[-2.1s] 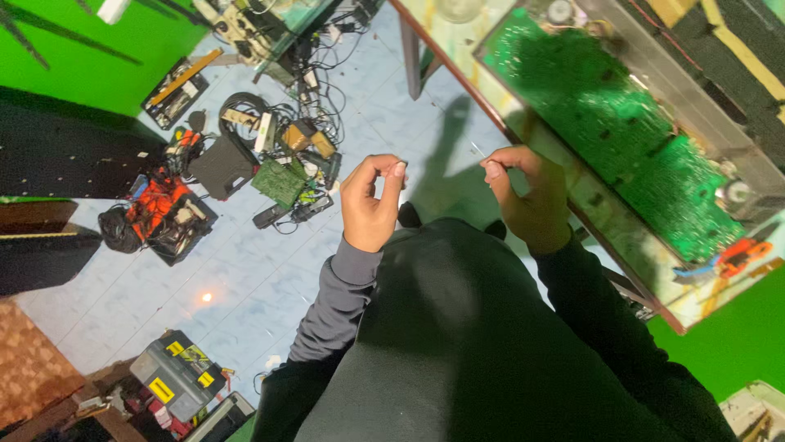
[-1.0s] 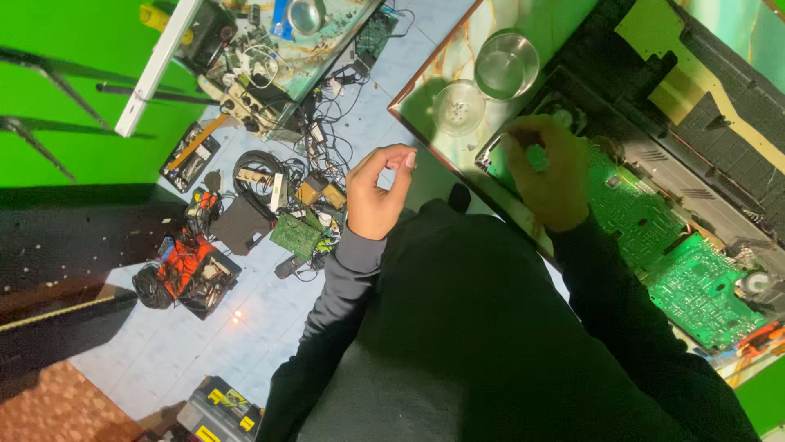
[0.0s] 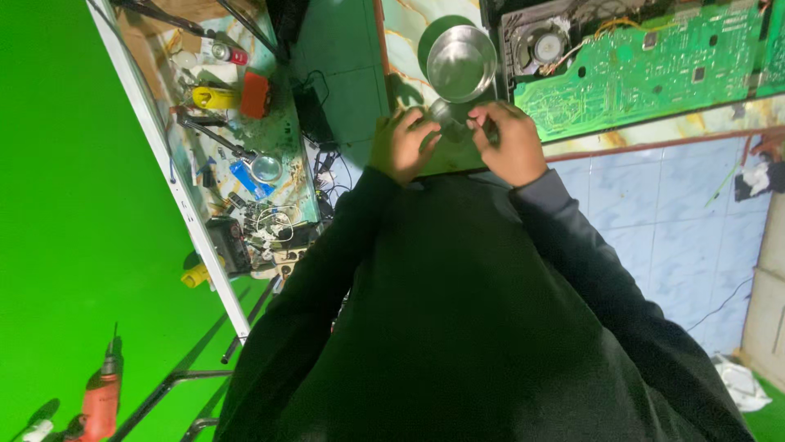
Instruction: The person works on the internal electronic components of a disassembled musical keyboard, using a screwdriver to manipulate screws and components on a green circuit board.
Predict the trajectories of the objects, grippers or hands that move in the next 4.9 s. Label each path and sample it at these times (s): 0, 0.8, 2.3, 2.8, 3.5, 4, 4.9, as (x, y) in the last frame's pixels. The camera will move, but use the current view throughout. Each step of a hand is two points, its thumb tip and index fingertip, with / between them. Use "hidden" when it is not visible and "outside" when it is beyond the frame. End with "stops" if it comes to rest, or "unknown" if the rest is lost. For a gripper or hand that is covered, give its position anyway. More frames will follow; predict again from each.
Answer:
small metal screw: hidden hidden (595, 159) outside outside outside outside
left hand: (437, 138)/(436, 127) (438, 141)/(438, 133) (586, 153)/(585, 168) (779, 232)/(758, 245) outside outside outside
right hand: (480, 129)/(475, 115) (456, 140)/(456, 128) (603, 173)/(611, 164) outside outside outside outside

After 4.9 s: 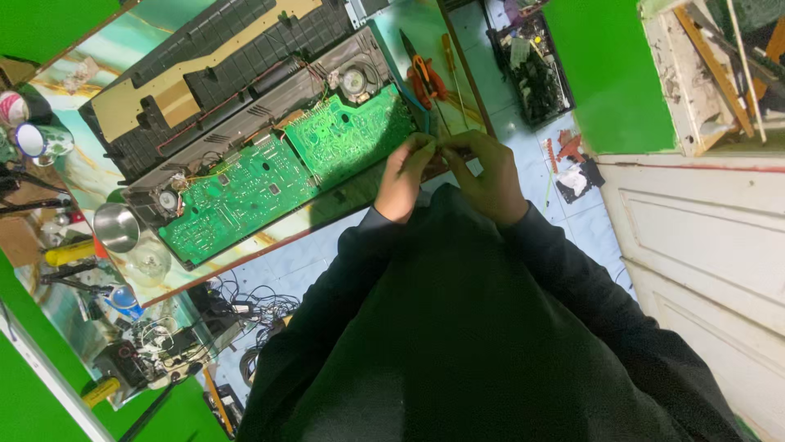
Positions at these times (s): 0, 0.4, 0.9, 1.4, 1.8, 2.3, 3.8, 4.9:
long screwdriver with orange and black handle: (433, 95) (433, 95) (433, 95) (435, 96) (439, 89) (469, 108) (482, 139) (524, 96)
small metal screw: (437, 144) (449, 123) hidden hidden hidden hidden (380, 148) (406, 118)
left hand: (428, 147)/(438, 148) (446, 125)/(452, 138) (441, 146)/(443, 151) (441, 150)/(442, 151) (438, 155)/(438, 152) (411, 153)/(415, 157) (373, 152)/(381, 145) (398, 125)/(402, 114)
right hand: (448, 153)/(446, 142) (471, 120)/(468, 114) (463, 140)/(470, 140) (447, 148)/(454, 142) (445, 146)/(453, 136) (429, 150)/(430, 145) (386, 153)/(384, 144) (419, 116)/(421, 109)

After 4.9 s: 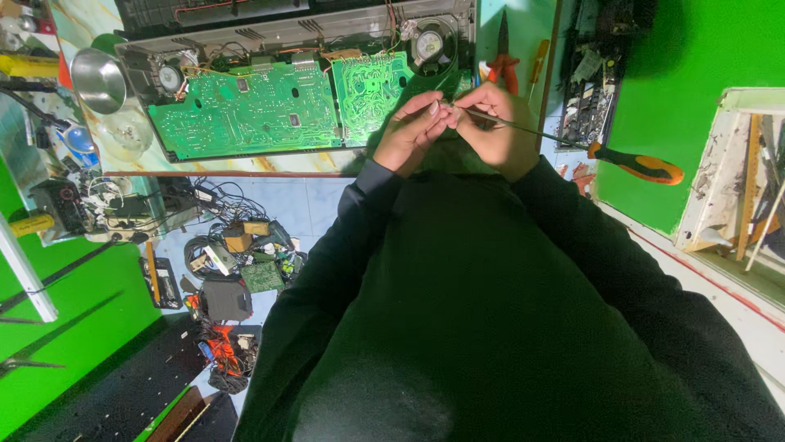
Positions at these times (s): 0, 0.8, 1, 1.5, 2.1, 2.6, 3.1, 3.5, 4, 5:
long screwdriver with orange and black handle: (574, 144) (572, 140) (571, 141) (572, 141) (572, 142) (569, 149) (582, 155) (563, 146) (542, 139) (534, 132)
small metal screw: (442, 102) (448, 103) (446, 103) (448, 104) (446, 104) (444, 106) (466, 105) (465, 98) (459, 89) hidden
left hand: (430, 108)/(439, 95) (437, 107)/(446, 98) (429, 100)/(445, 97) (434, 104)/(448, 98) (432, 107)/(445, 96) (395, 88)/(422, 91) (427, 121)/(425, 105) (433, 108)/(431, 84) (437, 97)/(434, 79) (438, 100)/(438, 83)
right hand: (457, 113)/(462, 107) (456, 112)/(459, 106) (457, 112)/(459, 106) (455, 113)/(457, 107) (453, 115)/(456, 109) (459, 116)/(461, 110) (481, 108)/(486, 104) (472, 104)/(477, 99) (462, 94)/(470, 93) (458, 91)/(465, 87)

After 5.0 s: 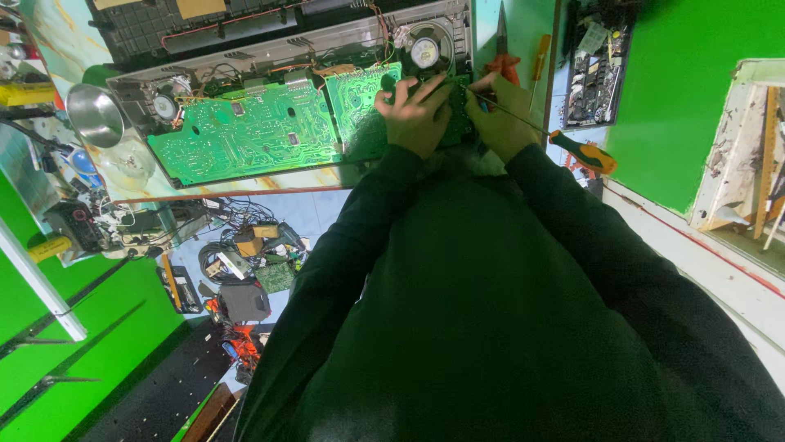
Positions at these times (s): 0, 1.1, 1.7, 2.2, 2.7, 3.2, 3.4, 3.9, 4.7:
long screwdriver with orange and black handle: (547, 134) (533, 132) (530, 98) (528, 57) (520, 82) (520, 61) (514, 60) (498, 62) (470, 118)
left hand: (445, 107)/(444, 90) (447, 104)/(448, 85) (441, 100)/(445, 83) (437, 93)/(438, 65) (440, 94)/(447, 69) (437, 92)/(445, 69) (438, 92)/(446, 69) (436, 94)/(444, 63) (457, 122)/(458, 99)
right hand: (466, 97)/(473, 93) (462, 99)/(467, 94) (460, 87)/(464, 89) (463, 79)/(465, 89) (463, 78)/(459, 75) (463, 78)/(457, 73) (464, 78)/(457, 73) (461, 79)/(461, 77) (459, 101)/(467, 92)

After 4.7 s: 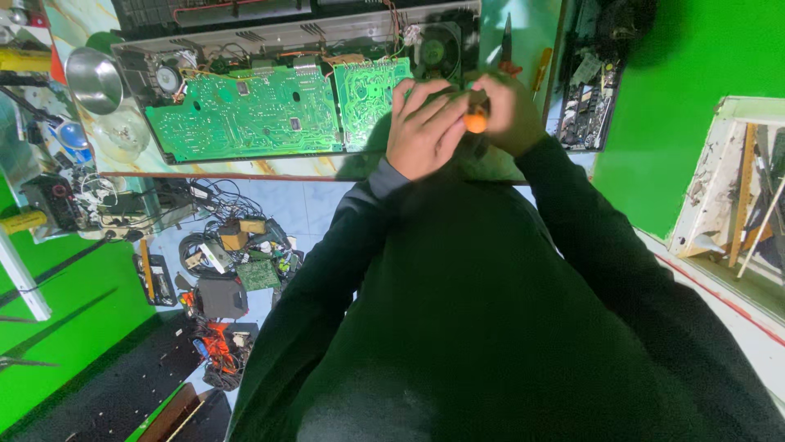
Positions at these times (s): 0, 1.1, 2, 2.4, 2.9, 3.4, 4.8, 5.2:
long screwdriver with orange and black handle: (475, 120) (477, 113) (480, 108) (468, 123) (470, 126) (462, 132) (460, 124) (462, 124)
left hand: (464, 121)/(467, 98) (465, 120)/(473, 89) (468, 113)/(468, 80) (472, 118)/(483, 98) (463, 119)/(466, 86) (463, 118)/(469, 87) (453, 126)/(463, 100) (464, 129)/(466, 103)
right hand: (465, 105)/(473, 96) (458, 130)/(477, 89) (463, 117)/(473, 91) (473, 125)/(459, 104) (481, 127)/(462, 112) (467, 138)/(451, 113) (456, 134)/(459, 104) (465, 136)/(461, 110)

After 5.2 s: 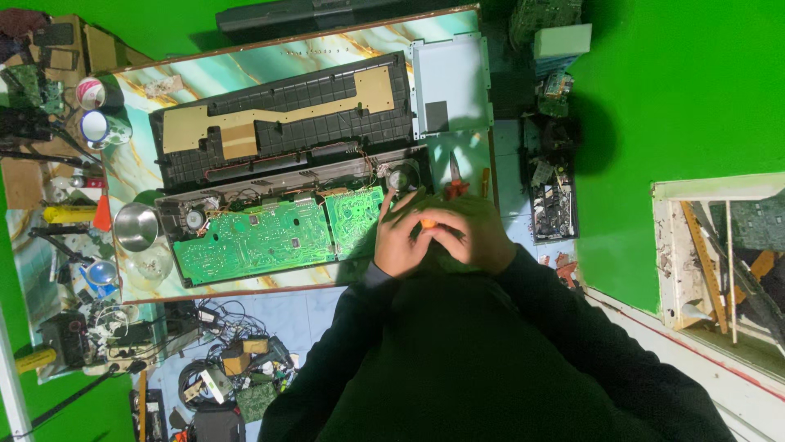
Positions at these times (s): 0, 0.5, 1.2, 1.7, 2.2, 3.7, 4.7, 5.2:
long screwdriver with orange and black handle: (428, 223) (431, 220) (437, 219) (436, 221) (437, 218) (432, 220) (413, 217) (397, 234)
left hand: (431, 226)/(429, 207) (431, 219)/(431, 208) (432, 217)/(432, 207) (430, 217)/(436, 209) (435, 213)/(437, 208) (430, 218)/(431, 203) (425, 225)/(419, 220) (416, 238)/(420, 216)
right hand: (430, 233)/(424, 214) (439, 225)/(423, 208) (443, 218)/(437, 207) (444, 222)/(428, 211) (442, 218)/(433, 207) (438, 220)/(427, 214) (471, 212)/(468, 211) (443, 232)/(443, 225)

